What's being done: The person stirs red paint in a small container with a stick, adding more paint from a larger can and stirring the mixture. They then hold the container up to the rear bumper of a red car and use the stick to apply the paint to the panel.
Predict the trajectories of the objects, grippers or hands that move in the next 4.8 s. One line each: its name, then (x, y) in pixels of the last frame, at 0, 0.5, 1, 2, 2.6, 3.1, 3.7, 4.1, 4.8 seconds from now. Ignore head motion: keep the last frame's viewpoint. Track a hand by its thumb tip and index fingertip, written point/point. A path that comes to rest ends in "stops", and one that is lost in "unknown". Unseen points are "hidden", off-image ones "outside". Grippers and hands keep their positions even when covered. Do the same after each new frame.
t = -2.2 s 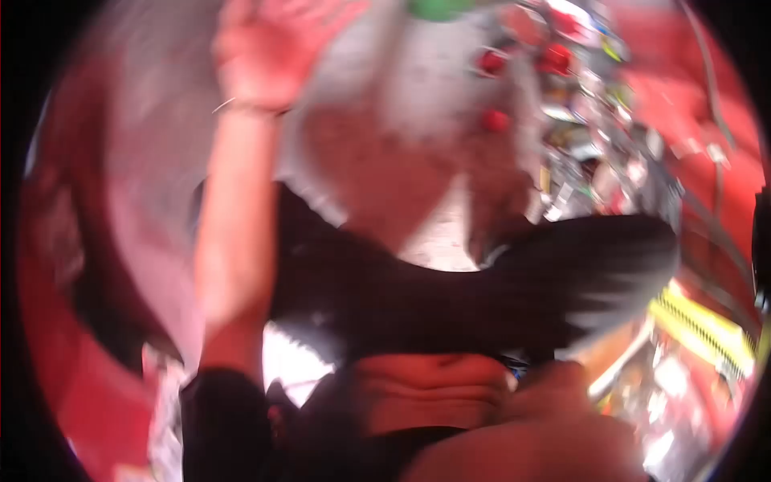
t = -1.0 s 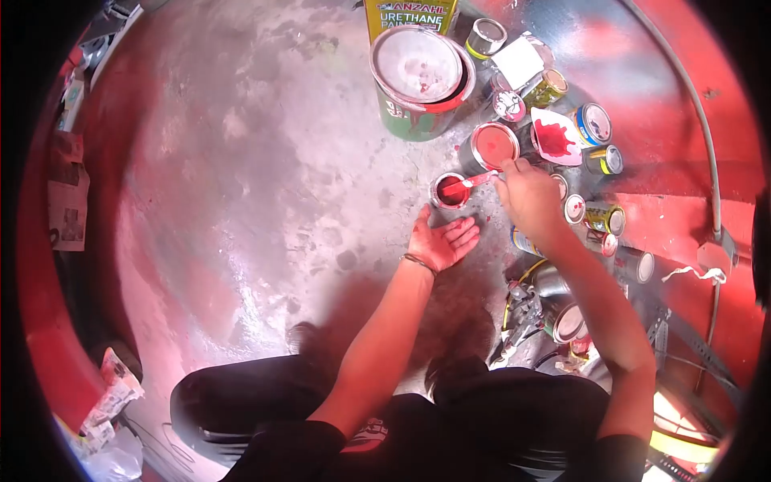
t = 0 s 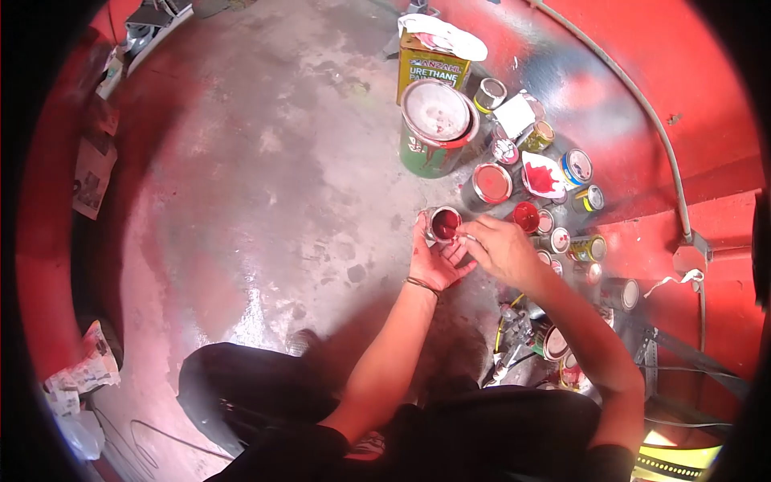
small open metal paint can: (443, 225) (448, 239) (478, 264) (481, 249) (484, 246) (480, 245) (479, 239) (471, 238) hidden
red paint-coated stir stick: (459, 231) (466, 234) (488, 277) hidden (501, 250) (504, 245) (507, 239) (499, 239) hidden
left hand: (417, 214)/(454, 225) (423, 221)/(458, 235) (448, 250)/(478, 265) (447, 231)/(470, 248) (454, 231)/(475, 251) (454, 232)/(477, 253) (456, 227)/(479, 248) (450, 227)/(475, 245) (449, 222)/(473, 227)
right hand: (468, 239)/(462, 228) (478, 239)/(471, 227) (494, 290)/(485, 279) (494, 250)/(495, 248) (500, 251)/(499, 250) (501, 253)/(501, 249) (502, 246)/(502, 241) (495, 244)/(497, 241) (457, 239)/(462, 234)

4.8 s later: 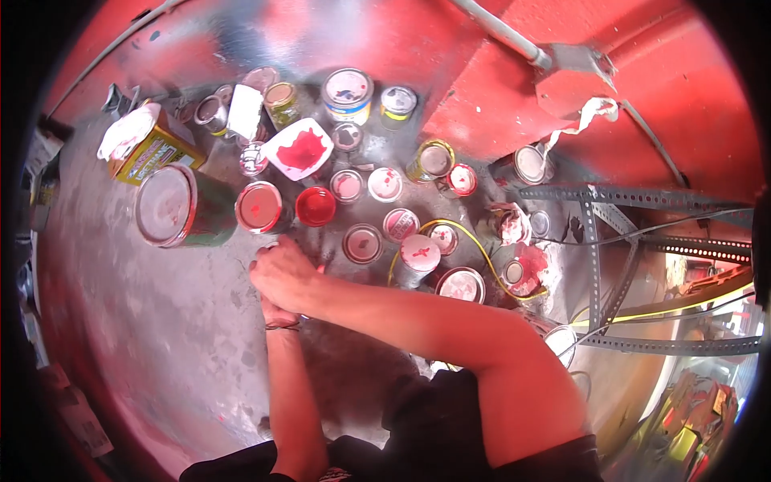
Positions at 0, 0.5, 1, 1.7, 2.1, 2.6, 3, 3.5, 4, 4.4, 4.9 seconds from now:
red paint-coated stir stick: hidden hidden (262, 265) (283, 237) (279, 232) (278, 236) (273, 228) (278, 235) (264, 239) (273, 248) (280, 241)
red plastic cup: (314, 206) (314, 206) (314, 206) (314, 206) (314, 206) (314, 206) (314, 206) (316, 211) (308, 276) (248, 298) (248, 277)
left hand: (257, 268)/(282, 249) (274, 283)/(292, 274) (294, 306)/(302, 301) (278, 312)/(291, 304) (293, 307)/(305, 300) (305, 296)/(306, 285) (325, 248)/(287, 233) (331, 210)/(296, 192) (329, 285)/(283, 267) (265, 306)/(225, 293) (262, 288)/(229, 265)
right hand: (276, 275)/(277, 266) (271, 269)/(271, 268) (264, 262)/(269, 257) (295, 211)/(299, 211) (300, 202)/(298, 205) (298, 204)/(298, 210) (282, 200)/(290, 202) (282, 210)/(287, 212) (267, 217)/(275, 216) (278, 228)/(284, 224) (286, 226)/(291, 220)

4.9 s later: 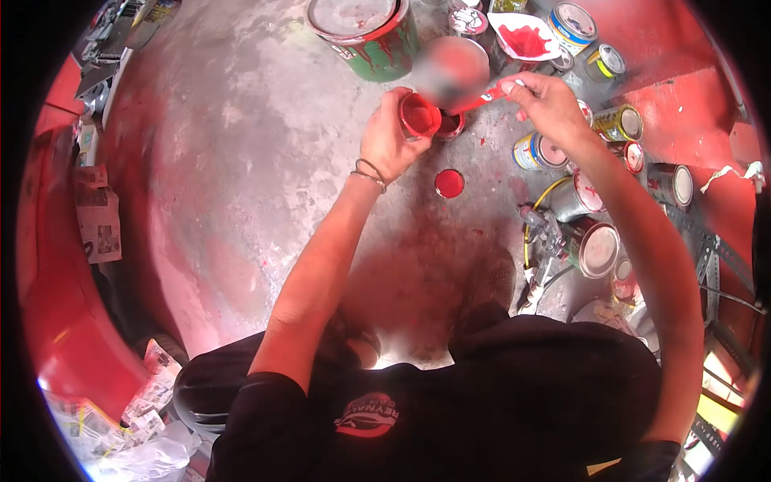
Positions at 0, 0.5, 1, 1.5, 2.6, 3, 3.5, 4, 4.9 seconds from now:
red paint-coated stir stick: (482, 98) (489, 95) (484, 98) (484, 96) (479, 114) (475, 115) (456, 112) (444, 100) (445, 114)
red plastic cup: (418, 116) (423, 115) (424, 112) (430, 114) (425, 115) (421, 109) (421, 108) (413, 119) (443, 179)
left hand: (429, 134)/(408, 92) (430, 133)/(414, 91) (431, 131)/(417, 87) (429, 130)/(423, 89) (431, 133)/(420, 92) (429, 128)/(412, 88) (433, 129)/(411, 86) (421, 140)/(408, 100) (461, 200)/(440, 158)
right hand: (503, 85)/(501, 87) (505, 85)/(503, 86) (505, 85)/(503, 83) (508, 82)/(506, 79) (511, 123)/(496, 111) (514, 121)/(501, 110) (479, 109)/(472, 104) (474, 105)/(464, 93) (452, 114)/(450, 108)

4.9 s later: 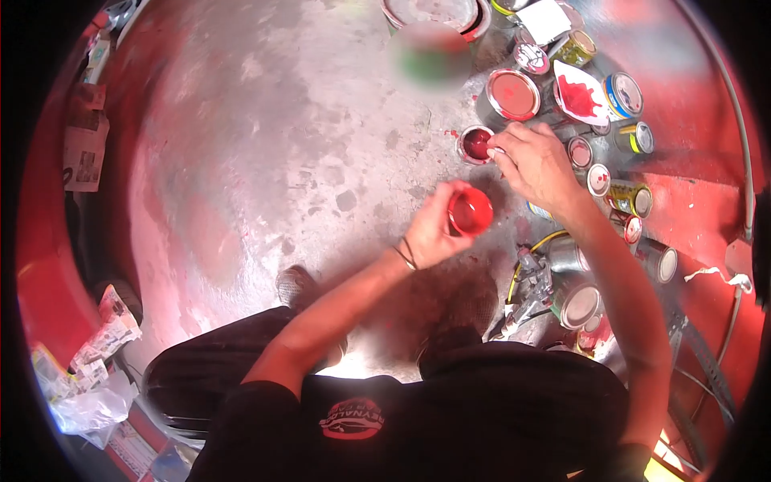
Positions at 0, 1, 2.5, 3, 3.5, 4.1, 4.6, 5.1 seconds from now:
small open metal paint can: (477, 145) (477, 145) (477, 145) (462, 135) (383, 126) (379, 134) (358, 89) (330, 89)
red paint-coated stir stick: (490, 148) (492, 134) (492, 146) (478, 144) (340, 132) (373, 130) (404, 65) (347, 37)
red plastic cup: (470, 211) (562, 138) (549, 141) stops
left hand: (475, 232)/(468, 186) (551, 165)/(550, 140) (477, 171)/(454, 131) (449, 161)/(455, 107) (357, 167)/(359, 99) (353, 173)/(342, 113) (340, 131)/(315, 71) (316, 131)/(288, 75)
right hand: (498, 151)/(496, 144) (498, 133)/(497, 129) (503, 148)/(501, 144) (495, 150)/(492, 136) (369, 143)/(359, 125) (397, 126)/(397, 119) (479, 53)/(464, 56) outside/(419, 4)

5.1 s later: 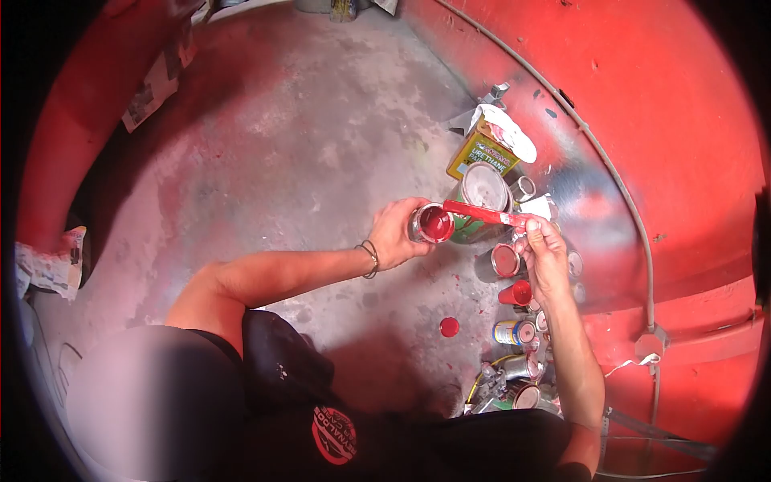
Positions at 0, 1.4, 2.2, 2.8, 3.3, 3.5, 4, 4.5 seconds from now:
small open metal paint can: (431, 224) (82, 163) (57, 148) (70, 135) (168, 105) (224, 138) (276, 232) (164, 226)
red paint-coated stir stick: (487, 216) (88, 141) hidden (85, 86) (144, 78) (197, 130) (267, 214) (139, 214)
left hand: (431, 247)/(428, 206) (96, 170)/(72, 165) (67, 148)/(52, 158) (80, 138)/(63, 136) (179, 126)/(155, 94) (234, 161)/(209, 124) (284, 252)/(265, 215) (181, 238)/(150, 220)
right hand: (532, 221)/(519, 218) (88, 118)/(96, 126) unknown

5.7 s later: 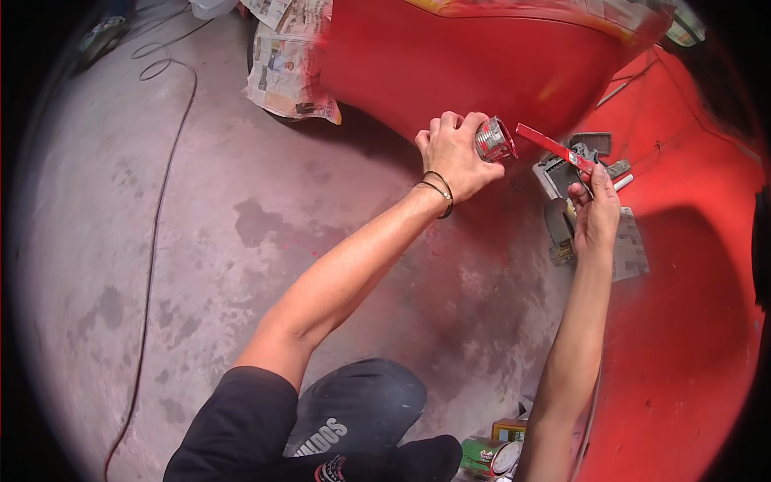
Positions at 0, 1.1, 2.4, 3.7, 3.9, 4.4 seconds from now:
small open metal paint can: (494, 140) (467, 180) (490, 467) outside outside hidden
red paint-coated stir stick: (557, 148) (512, 188) (507, 481) outside outside hidden
left hand: (493, 169)/(482, 123) (466, 210)/(464, 162) (474, 465)/(501, 460) outside outside outside
right hand: (599, 167)/(588, 167) (556, 193)/(543, 189) outside outside outside outside

